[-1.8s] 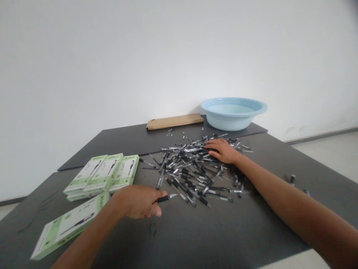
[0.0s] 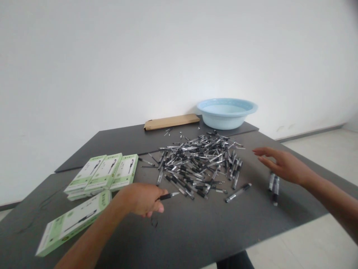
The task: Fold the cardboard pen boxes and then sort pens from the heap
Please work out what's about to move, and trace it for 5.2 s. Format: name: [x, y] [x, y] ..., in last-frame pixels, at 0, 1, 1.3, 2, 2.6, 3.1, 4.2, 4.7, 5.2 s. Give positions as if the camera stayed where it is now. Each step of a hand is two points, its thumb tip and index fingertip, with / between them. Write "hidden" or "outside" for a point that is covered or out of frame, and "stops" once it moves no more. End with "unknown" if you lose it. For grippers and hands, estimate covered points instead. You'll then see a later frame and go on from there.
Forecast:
black gel pen: [166, 197] [165, 196] [168, 198] [167, 198] [167, 199] [169, 201] [165, 194] [165, 195] [161, 187]
capped clear and black pen: [238, 193] [238, 193] [244, 215] hidden hidden hidden hidden hidden hidden
left hand: [160, 209]/[166, 200] [159, 208]/[164, 202] [161, 211]/[166, 205] [160, 210]/[164, 208] [159, 212]/[162, 213] [162, 216]/[164, 216] [159, 207]/[160, 208] [159, 208]/[162, 208] [156, 199]/[156, 202]
right hand: [259, 159]/[252, 152] [236, 139]/[231, 135] [253, 223]/[235, 194] [226, 157]/[222, 147] [253, 136]/[263, 134] unknown

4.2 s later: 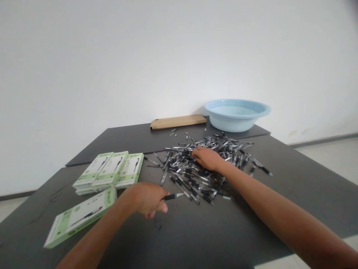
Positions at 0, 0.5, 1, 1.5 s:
black gel pen: [170, 197] [170, 197] [166, 189] [164, 183]
left hand: [164, 209]/[165, 210] [163, 211]/[166, 210] [161, 201]/[160, 204] [160, 196]/[157, 200]
right hand: [197, 159]/[195, 157] [198, 157]/[197, 157] [193, 156]/[191, 156] [186, 174]/[181, 171]

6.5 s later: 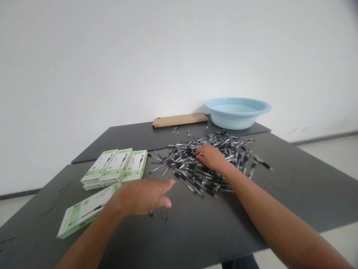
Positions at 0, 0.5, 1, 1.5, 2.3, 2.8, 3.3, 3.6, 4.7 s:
black gel pen: hidden [188, 171] [167, 176] [164, 179] [162, 179] [168, 184] [167, 184] [167, 184] [163, 179]
thin pen refill: hidden hidden hidden hidden hidden hidden hidden [177, 137] [181, 170]
left hand: [168, 202]/[172, 180] [168, 195]/[169, 172] [173, 190]/[177, 173] [167, 189]/[169, 165] [164, 189]/[169, 168] [169, 196]/[173, 179] [169, 195]/[173, 181] [168, 194]/[172, 181] [167, 190]/[162, 195]
right hand: [198, 155]/[197, 155] [193, 157]/[200, 162] [169, 177]/[165, 182] [195, 130]/[194, 131] [188, 130]/[189, 128] [191, 141]/[190, 143] unknown

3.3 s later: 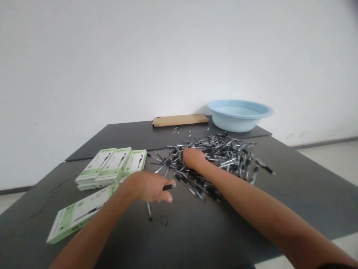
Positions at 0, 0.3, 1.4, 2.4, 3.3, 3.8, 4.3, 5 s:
thin pen refill: hidden [179, 137] [185, 172] [193, 173] [176, 180] hidden hidden hidden
left hand: [171, 199]/[174, 183] [170, 198]/[173, 183] [169, 194]/[163, 198] [169, 196]/[166, 197] [168, 196]/[164, 200] [168, 197]/[163, 201] [169, 198]/[164, 203] [169, 199]/[166, 203]

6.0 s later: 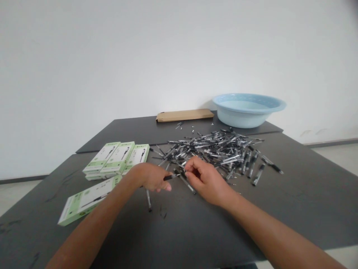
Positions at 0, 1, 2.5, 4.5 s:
right hand: [189, 175]/[187, 173] [185, 176]/[182, 175] [177, 177]/[178, 176] [176, 177]/[175, 177]

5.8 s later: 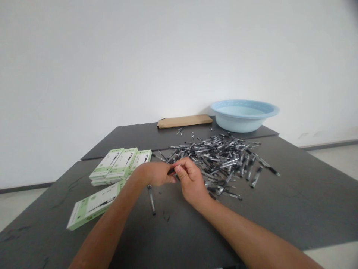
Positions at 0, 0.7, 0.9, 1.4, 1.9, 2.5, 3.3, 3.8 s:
black gel pen: [172, 170] [181, 164] [180, 175] [175, 168] [172, 175] [170, 174] [169, 177] [170, 178]
left hand: [174, 181]/[172, 178] [169, 182]/[172, 174] [167, 182]/[168, 171] [174, 186]/[177, 167] [170, 190]/[165, 188] [166, 189]/[165, 189] [163, 191]/[160, 192] [164, 191]/[166, 183]
right hand: [176, 168]/[174, 169] [190, 152]/[190, 157] [186, 155]/[186, 161] [178, 163]/[179, 164] [175, 173]/[176, 173] [177, 170]/[175, 171] [175, 184]/[171, 162] [203, 144]/[201, 144]

